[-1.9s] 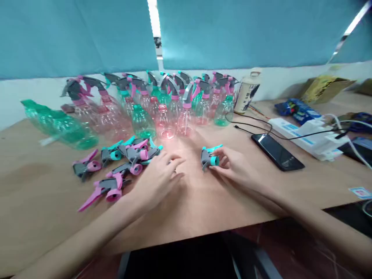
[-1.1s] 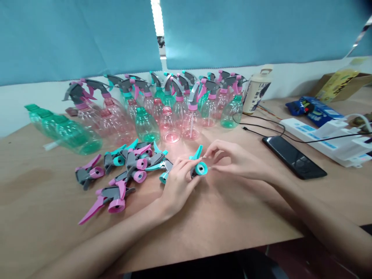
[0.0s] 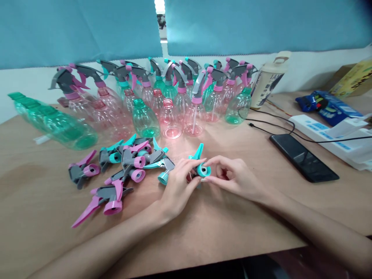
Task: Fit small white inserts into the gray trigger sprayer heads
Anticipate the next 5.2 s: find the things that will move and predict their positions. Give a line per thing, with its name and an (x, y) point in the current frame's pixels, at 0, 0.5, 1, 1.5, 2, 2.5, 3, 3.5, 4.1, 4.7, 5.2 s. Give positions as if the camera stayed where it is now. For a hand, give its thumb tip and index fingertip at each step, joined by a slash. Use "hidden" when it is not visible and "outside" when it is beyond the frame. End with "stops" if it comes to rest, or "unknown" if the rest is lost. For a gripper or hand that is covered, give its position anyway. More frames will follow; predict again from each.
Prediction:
small white round insert: (204, 170) (206, 172) (209, 175) (218, 168) (214, 170) (220, 163) (210, 169) (211, 169) (209, 172) stops
left hand: (201, 176)/(207, 162) (204, 178)/(210, 168) (207, 182)/(211, 172) (206, 181)/(212, 168) (205, 181)/(213, 167) (203, 179)/(210, 165) stops
right hand: (206, 181)/(204, 170) (207, 177)/(205, 173) (211, 177)/(210, 178) (218, 165)/(219, 170) (213, 175)/(219, 168) (217, 163)/(215, 162) (212, 169)/(207, 165) (215, 170)/(214, 166) (216, 165)/(210, 159) (216, 174)/(209, 165) (217, 177)/(208, 158)

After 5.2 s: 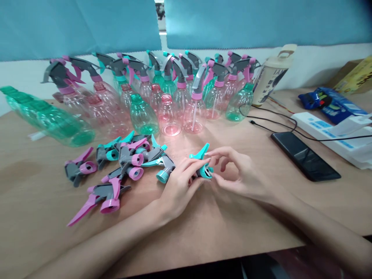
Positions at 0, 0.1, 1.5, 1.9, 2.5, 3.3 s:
gray and teal sprayer head: (203, 168) (203, 168) (203, 171) (207, 176) (210, 177) (207, 173)
small white round insert: (208, 171) (208, 171) (208, 172) (213, 178) (215, 180) (212, 175)
left hand: (203, 176)/(210, 162) (203, 176)/(211, 162) (209, 179)/(212, 164) (212, 182)/(218, 170) (211, 183)/(220, 172) (209, 179)/(216, 167)
right hand: (217, 175)/(208, 156) (217, 175)/(208, 155) (225, 169)/(224, 153) (292, 164)/(311, 141) (327, 179)/(328, 164) (314, 167)/(341, 169)

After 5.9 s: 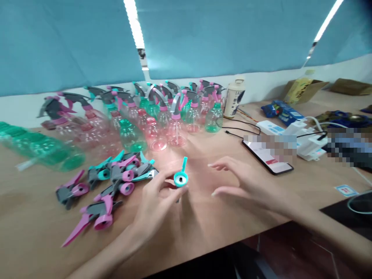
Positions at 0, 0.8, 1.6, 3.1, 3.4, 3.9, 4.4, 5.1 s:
gray and teal sprayer head: (180, 178) (150, 173) (142, 179) (147, 192) (153, 186) (119, 191) (127, 198) (146, 179)
gray and pink sprayer head: (96, 213) (98, 222) (116, 223) (94, 234) (91, 233) (84, 244) (101, 254) (173, 203)
small white round insert: hidden hidden hidden hidden hidden hidden (98, 246) (170, 193)
gray and teal sprayer head: (149, 175) (149, 175) (154, 190) (144, 194) (150, 190) (149, 197) (148, 205) hidden
gray and pink sprayer head: (71, 191) (71, 191) (80, 186) (64, 200) stops
gray and pink sprayer head: (117, 190) (117, 190) (123, 197) (79, 217) (79, 216) (77, 219) (72, 216) (68, 217)
gray and pink sprayer head: (120, 174) (120, 174) (120, 174) (120, 174) (120, 174) (112, 206) (102, 200) (102, 200)
gray and teal sprayer head: (98, 174) (98, 174) (102, 177) (93, 181) stops
left hand: (185, 186)/(183, 173) (87, 232)/(84, 205) (114, 190)/(107, 173) (93, 254)/(91, 227) (93, 244)/(98, 222) (57, 259)/(85, 236) (95, 258)/(95, 246) (175, 204)/(178, 194)
right hand: (216, 193)/(212, 168) (156, 178)/(156, 168) (143, 207)/(139, 175) (144, 204)/(134, 181) (158, 217)/(147, 182) (109, 223)/(115, 189) (142, 197)/(139, 184) (171, 212)/(164, 199)

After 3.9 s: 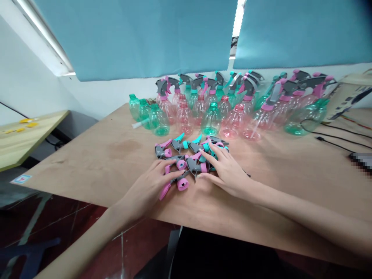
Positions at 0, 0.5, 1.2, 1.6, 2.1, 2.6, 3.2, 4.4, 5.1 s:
gray and teal sprayer head: (210, 153) (226, 159) (244, 149) (231, 150) stops
gray and pink sprayer head: (177, 182) (189, 194) (257, 181) (235, 175) (265, 173) (262, 162) (265, 166) (267, 169) (268, 169)
small white round insert: hidden (195, 186) (267, 169) (244, 164) (275, 164) (271, 155) (272, 160) (274, 163) hidden
gray and teal sprayer head: (230, 168) (235, 173) hidden hidden (223, 165) stops
gray and pink sprayer head: (196, 164) (195, 156) stops
left hand: (170, 182)/(185, 176) (194, 193)/(195, 185) (276, 180)/(275, 173) (251, 173)/(249, 164) (279, 173)/(275, 161) (268, 159)/(275, 149) (268, 161)/(275, 153) (276, 166)/(285, 155) (280, 166)/(283, 158)
right hand: (199, 175)/(200, 152) (236, 163)/(231, 152) (252, 188)/(241, 175) (242, 182)/(233, 150) (274, 150)/(265, 149) (290, 169)/(295, 153) (276, 178)/(275, 157) (272, 174)/(274, 163) (274, 171)/(276, 167)

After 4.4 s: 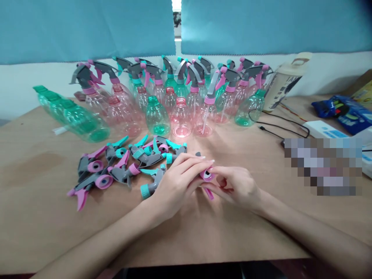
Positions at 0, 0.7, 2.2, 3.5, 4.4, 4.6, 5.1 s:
gray and pink sprayer head: (207, 177) (208, 177) (201, 168) (196, 207) (186, 205) (180, 207) (182, 205)
small white round insert: (207, 174) hidden (217, 172) (206, 208) (178, 207) (179, 203) (181, 202)
left hand: (208, 179)/(215, 166) (211, 179)/(215, 168) (202, 171)/(206, 158) (198, 208)/(197, 193) (189, 207)/(185, 187) (184, 206)/(178, 186) (181, 207)/(179, 183)
right hand: (207, 186)/(208, 174) (208, 183)/(208, 179) (219, 176)/(220, 158) (201, 196)/(199, 194) (185, 195)/(188, 196) (190, 203)/(187, 202) (192, 200)/(192, 202)

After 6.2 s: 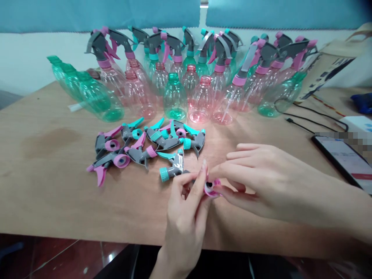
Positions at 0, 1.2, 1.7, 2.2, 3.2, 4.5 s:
gray and pink sprayer head: (212, 188) (209, 189) (254, 156) (281, 144) stops
small white round insert: (210, 187) (208, 186) (250, 151) (271, 143) stops
gray and teal sprayer head: (174, 167) (174, 167) (174, 167) (174, 167) (174, 169) (214, 172)
left hand: (203, 194)/(206, 165) (203, 199)/(189, 184) (195, 187)/(182, 173) (190, 181)/(185, 175) (161, 184)/(156, 170) (225, 188)/(221, 171)
right hand: (218, 184)/(222, 191) (205, 200)/(205, 190) (255, 163)/(263, 163) (259, 129)/(262, 129) (213, 146)/(224, 149) (214, 145)/(222, 152)

